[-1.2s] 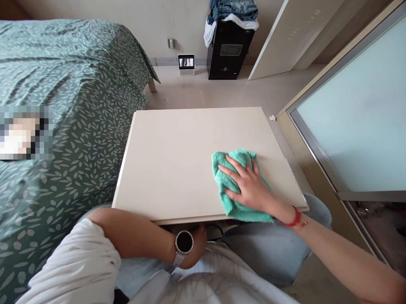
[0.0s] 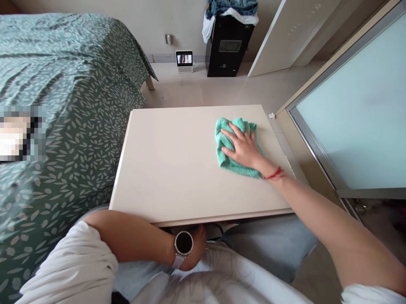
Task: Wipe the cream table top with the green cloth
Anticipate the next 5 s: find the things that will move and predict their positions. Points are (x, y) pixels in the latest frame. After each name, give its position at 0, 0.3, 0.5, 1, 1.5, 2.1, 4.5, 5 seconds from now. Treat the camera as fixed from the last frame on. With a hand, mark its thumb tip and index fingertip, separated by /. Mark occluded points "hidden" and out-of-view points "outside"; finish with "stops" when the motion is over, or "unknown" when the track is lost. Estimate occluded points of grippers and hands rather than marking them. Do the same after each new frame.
green cloth: (238, 147) (252, 191) (253, 194) (242, 141) (237, 118) (262, 187) (265, 133) (201, 122)
left hand: (198, 239)/(199, 235) (199, 238)/(197, 237) (200, 241)/(198, 237) (198, 243)/(199, 236) (196, 242)/(196, 238) (197, 240)/(196, 239) (195, 257)/(194, 246) unknown
right hand: (221, 147)/(218, 131) (236, 195)/(227, 173) (238, 199)/(229, 178) (225, 142)/(221, 127) (221, 118)/(222, 105) (246, 190)/(237, 168) (252, 128)/(253, 117) (184, 124)/(186, 109)

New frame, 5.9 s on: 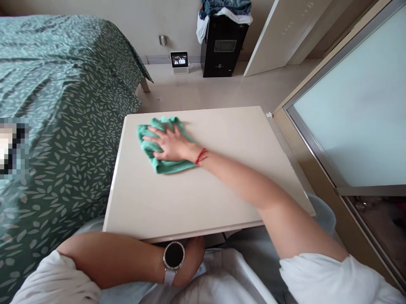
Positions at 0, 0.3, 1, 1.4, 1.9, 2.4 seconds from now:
green cloth: (165, 144) (247, 135) (223, 145) (129, 175) (164, 166) (271, 162)
right hand: (156, 155)/(144, 138) (230, 134)/(228, 120) (203, 145)/(205, 128) (107, 188)/(105, 167) (150, 177)/(139, 158) (255, 156)/(255, 141)

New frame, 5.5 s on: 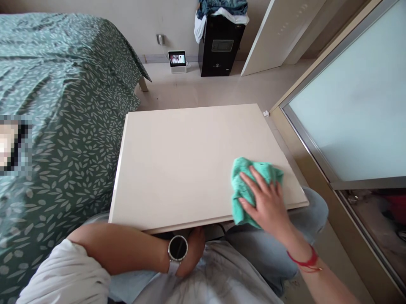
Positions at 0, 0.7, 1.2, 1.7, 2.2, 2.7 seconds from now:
green cloth: (255, 190) (263, 130) (204, 119) (135, 147) (197, 131) (257, 139)
left hand: (198, 238)/(198, 234) (195, 239)/(196, 234) (194, 245)/(198, 237) (193, 243)/(199, 235) (196, 238)/(198, 233) (196, 240)/(197, 236)
right hand: (238, 194)/(235, 174) (253, 123)/(257, 114) (190, 116)/(193, 107) (119, 160)/(111, 146) (183, 137)/(177, 122) (239, 129)/(246, 121)

